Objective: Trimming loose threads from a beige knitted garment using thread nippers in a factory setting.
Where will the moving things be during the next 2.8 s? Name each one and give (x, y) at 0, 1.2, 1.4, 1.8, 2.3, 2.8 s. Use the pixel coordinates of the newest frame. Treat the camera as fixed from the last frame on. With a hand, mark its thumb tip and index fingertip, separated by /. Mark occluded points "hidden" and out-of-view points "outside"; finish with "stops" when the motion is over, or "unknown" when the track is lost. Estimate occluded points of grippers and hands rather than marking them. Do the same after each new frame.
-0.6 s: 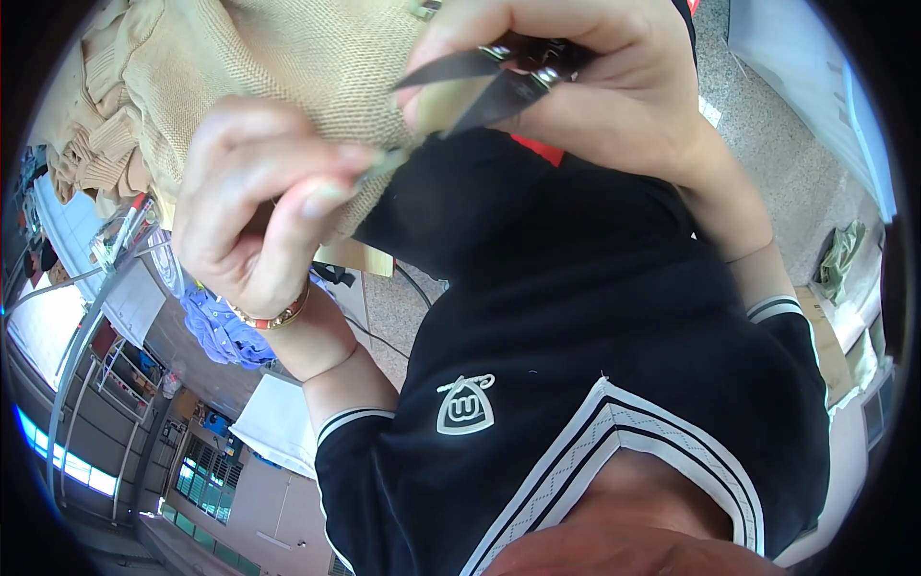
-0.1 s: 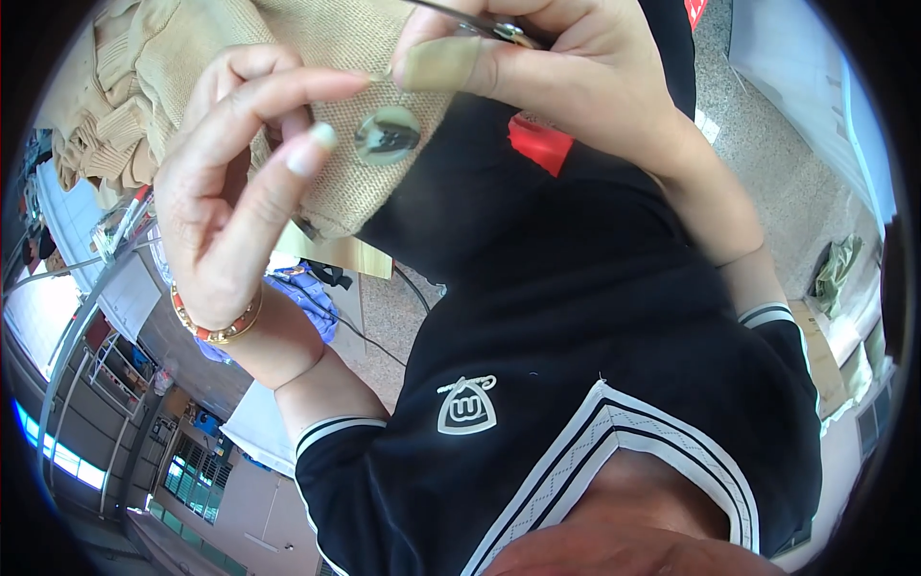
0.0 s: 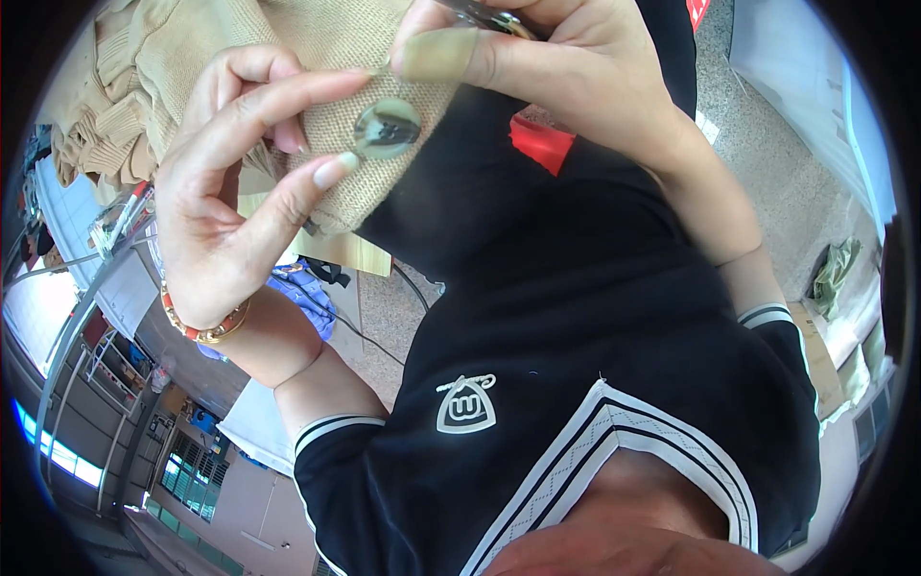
metal thread nippers: (492, 19) (480, 136) (469, 153) (475, 91) (465, 87) (448, 123)
beige knitted garment with buttons: (309, 72) (333, 83) (339, 95) (328, 93) (316, 96) (311, 80)
left hand: (321, 166)/(340, 84) (398, 195)/(395, 152) (402, 209)/(390, 173) (401, 212)/(384, 187) (341, 180)/(334, 166) (328, 146)/(325, 124)
right hand: (416, 76)/(404, 52) (500, 169)/(434, 58) (510, 183)/(435, 79) (497, 129)/(428, 29) (495, 127)/(415, 40) (457, 124)/(379, 82)

